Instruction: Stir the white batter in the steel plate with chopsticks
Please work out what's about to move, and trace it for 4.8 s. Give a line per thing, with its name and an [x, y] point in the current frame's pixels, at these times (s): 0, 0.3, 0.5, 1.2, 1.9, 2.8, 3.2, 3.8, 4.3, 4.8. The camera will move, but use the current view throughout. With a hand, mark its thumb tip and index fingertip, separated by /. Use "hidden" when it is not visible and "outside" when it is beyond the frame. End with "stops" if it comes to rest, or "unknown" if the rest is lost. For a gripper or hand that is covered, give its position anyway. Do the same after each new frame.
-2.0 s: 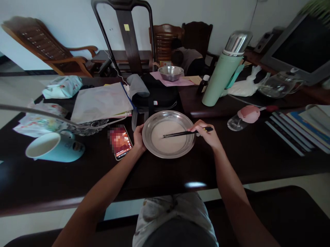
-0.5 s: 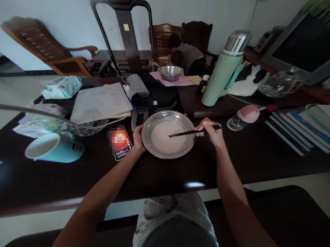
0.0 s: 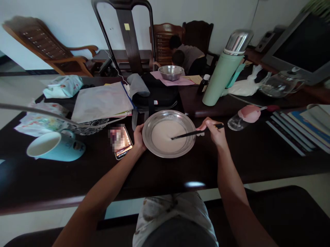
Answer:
black chopsticks: [197, 132] [190, 130] [196, 135] [188, 136] [186, 135] [193, 136] [197, 131] [191, 136] [186, 134] [191, 130]
right hand: [205, 121]/[200, 131] [198, 124]/[194, 131] [203, 122]/[199, 133] [195, 128]/[192, 135] [192, 130]/[188, 136] [199, 125]/[196, 134] [204, 120]/[199, 130] [198, 126]/[194, 134] [194, 128]/[191, 134] [198, 123]/[194, 130]

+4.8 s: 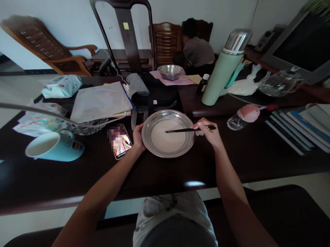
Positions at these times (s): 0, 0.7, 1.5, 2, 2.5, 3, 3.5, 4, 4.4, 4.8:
black chopsticks: [190, 130] [187, 131] [188, 131] [194, 132] [190, 137] [186, 133] [190, 131] [194, 133] stops

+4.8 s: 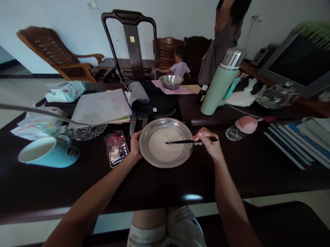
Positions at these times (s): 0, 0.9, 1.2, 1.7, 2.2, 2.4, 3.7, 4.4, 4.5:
black chopsticks: [192, 141] [192, 141] [186, 143] [190, 140] [193, 142] [184, 144] [186, 141] [188, 145] [186, 141]

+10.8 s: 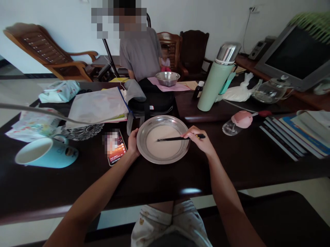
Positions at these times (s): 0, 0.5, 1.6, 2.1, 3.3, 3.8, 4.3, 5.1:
black chopsticks: [181, 138] [187, 137] [181, 139] [186, 137] [186, 137] [189, 140] [185, 142] [187, 140]
right hand: [188, 134]/[185, 140] [193, 129]/[189, 138] [188, 134]/[184, 139] [191, 130]/[188, 138] stops

